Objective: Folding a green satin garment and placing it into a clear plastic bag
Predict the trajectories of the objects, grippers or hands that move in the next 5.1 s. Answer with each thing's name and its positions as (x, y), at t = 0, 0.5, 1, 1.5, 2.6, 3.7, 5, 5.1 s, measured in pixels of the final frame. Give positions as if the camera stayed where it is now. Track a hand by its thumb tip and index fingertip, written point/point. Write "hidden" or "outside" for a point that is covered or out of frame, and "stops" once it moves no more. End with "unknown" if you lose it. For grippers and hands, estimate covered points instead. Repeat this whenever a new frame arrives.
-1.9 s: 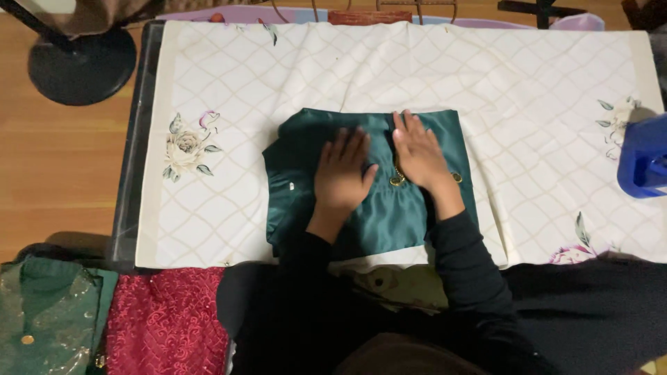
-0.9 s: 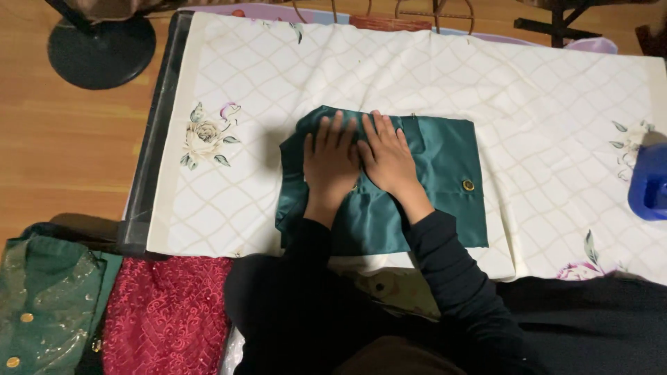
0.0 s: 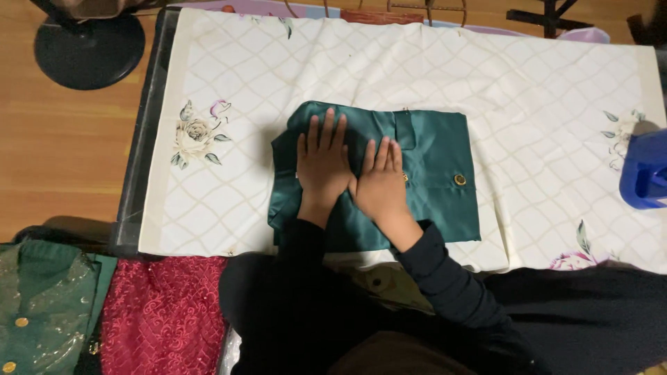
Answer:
left hand: (347, 149)/(345, 117) (368, 153)/(370, 127) (360, 169)/(336, 114) (317, 133)/(301, 107) (373, 175)/(373, 157) (398, 206)/(380, 180) (410, 209)/(397, 187) (436, 222)/(439, 199)
right hand: (352, 182)/(373, 144) (369, 151)/(372, 127) (369, 126)/(382, 101) (352, 125)/(361, 101) (462, 217)/(462, 190) (460, 208)/(467, 182) (469, 211)/(484, 192) (466, 218)/(466, 192)

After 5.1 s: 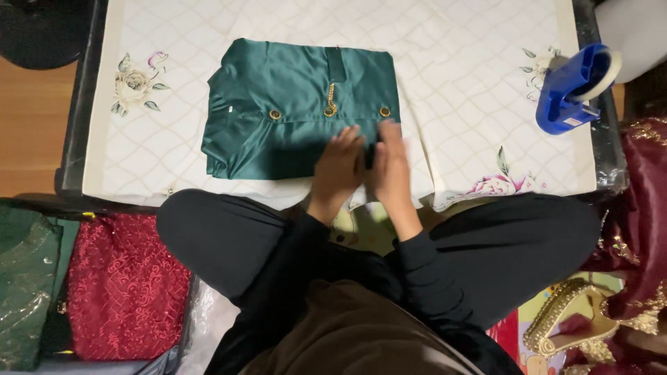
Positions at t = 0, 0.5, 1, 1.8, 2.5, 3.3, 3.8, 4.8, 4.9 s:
left hand: (362, 157)/(363, 136) (366, 161)/(367, 132) (365, 154)/(370, 128) (318, 144)/(314, 117) (359, 149)/(359, 123) (328, 156)/(324, 131) (270, 151)/(261, 128) (242, 122)/(227, 132) (242, 123)/(229, 134)
right hand: (380, 145)/(380, 122) (360, 134)/(369, 113) (373, 147)/(383, 119) (373, 149)/(385, 121) (359, 148)/(361, 118) (324, 155)/(318, 134) (307, 163)/(303, 135) (262, 159)/(269, 127) (253, 158)/(259, 127)

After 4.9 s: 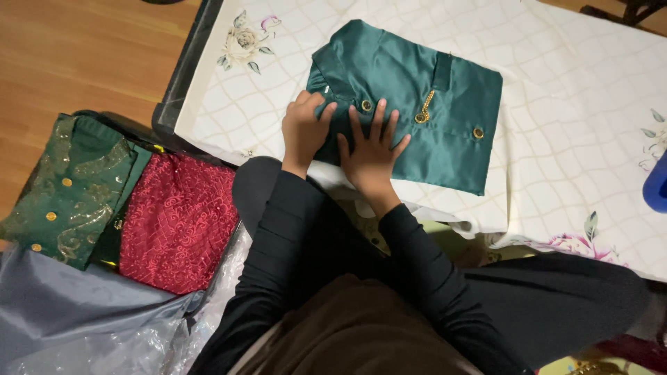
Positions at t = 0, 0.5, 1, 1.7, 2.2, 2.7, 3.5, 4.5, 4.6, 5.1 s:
left hand: (339, 103)/(323, 110) (325, 114)/(308, 118) (312, 118)/(302, 126) (276, 105)/(275, 124) (314, 138)/(301, 147) (351, 141)/(353, 119) (337, 131)/(328, 101) (446, 123)/(453, 96) (433, 125)/(438, 99) (431, 129)/(434, 103)
right hand: (338, 139)/(352, 110) (335, 137)/(355, 108) (333, 141)/(352, 108) (336, 155)/(339, 121) (334, 157)/(340, 127) (360, 150)/(364, 126) (463, 163)/(478, 139) (450, 105)/(473, 88) (425, 117)/(440, 97) (469, 88)/(484, 71)

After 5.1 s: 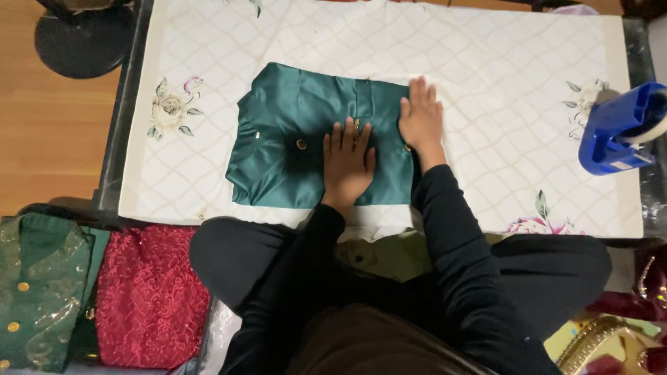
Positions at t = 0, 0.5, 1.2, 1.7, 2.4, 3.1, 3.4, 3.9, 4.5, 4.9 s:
green satin garment with gold buttons and chain: (329, 139) (329, 139) (329, 139) (322, 152) (352, 141) (428, 122) (427, 129) (436, 134) stops
left hand: (374, 149)/(370, 124) (343, 120)/(343, 101) (263, 115)/(245, 114) (317, 160)/(320, 167) (339, 187)/(355, 179) (392, 131)/(377, 123) (381, 138)/(354, 117) (372, 109)/(354, 104) (374, 87)/(366, 91) (374, 86)/(368, 96)
right hand: (403, 100)/(413, 80) (359, 122)/(370, 96) (365, 126)/(379, 102) (406, 156)/(427, 138) (415, 162)/(421, 150) (435, 205)/(404, 225) (482, 156)/(473, 161) (487, 119)/(497, 104) (488, 71)/(485, 79) (482, 77)/(484, 86)

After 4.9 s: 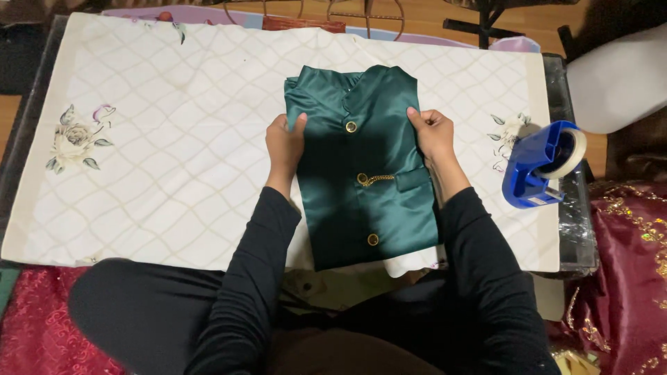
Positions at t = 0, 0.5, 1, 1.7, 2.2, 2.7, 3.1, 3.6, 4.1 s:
green satin garment with gold buttons and chain: (362, 165) (359, 168) (351, 175) (348, 171) (366, 176) stops
left hand: (303, 114)/(298, 123) (312, 115)/(273, 95) (402, 109)/(402, 102) (397, 72)/(386, 68) (393, 104)/(400, 86) (392, 96)/(398, 72) (403, 146)/(400, 121) (357, 242)/(345, 212) (287, 273)/(271, 250)
right hand: (410, 110)/(413, 119) (410, 112)/(414, 114) (407, 120)/(404, 127) (411, 132)/(413, 120) (386, 142)/(406, 112) (388, 201)/(429, 173) (398, 207)/(433, 176) (374, 219)/(404, 183) (323, 267)/(338, 225)

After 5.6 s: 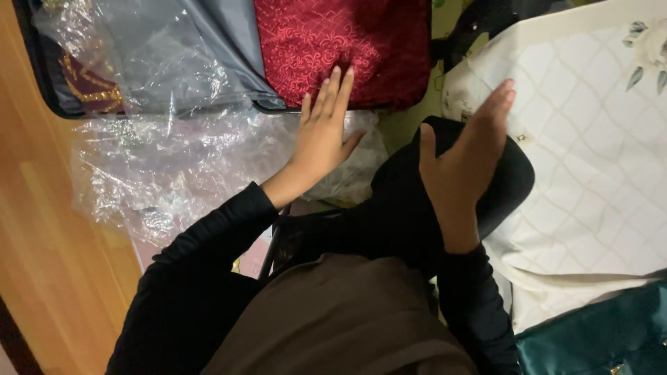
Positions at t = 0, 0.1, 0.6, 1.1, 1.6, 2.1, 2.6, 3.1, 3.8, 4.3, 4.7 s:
clear plastic bag: (318, 161) (318, 161) (318, 161) (308, 154) (298, 132) (330, 133) (344, 71) (372, 89) (354, 57) (363, 74) (347, 86)
left hand: (363, 131)/(348, 74) (364, 142)/(345, 86) (351, 188)/(349, 145) (325, 149)/(328, 145) (334, 100)/(345, 98) (312, 110)/(324, 44) outside (390, 198)/(363, 184) (372, 141)/(353, 122) (363, 150)/(354, 140) (271, 149)/(317, 105)
right hand: (426, 130)/(496, 91) (407, 124)/(471, 84) (359, 127)/(402, 90) (360, 128)/(388, 88) (336, 144)/(344, 110) (400, 127)/(411, 107) (444, 145)/(454, 102) (478, 121)/(454, 107) (375, 131)/(372, 139) (366, 145)/(368, 158) (378, 168)/(389, 156)

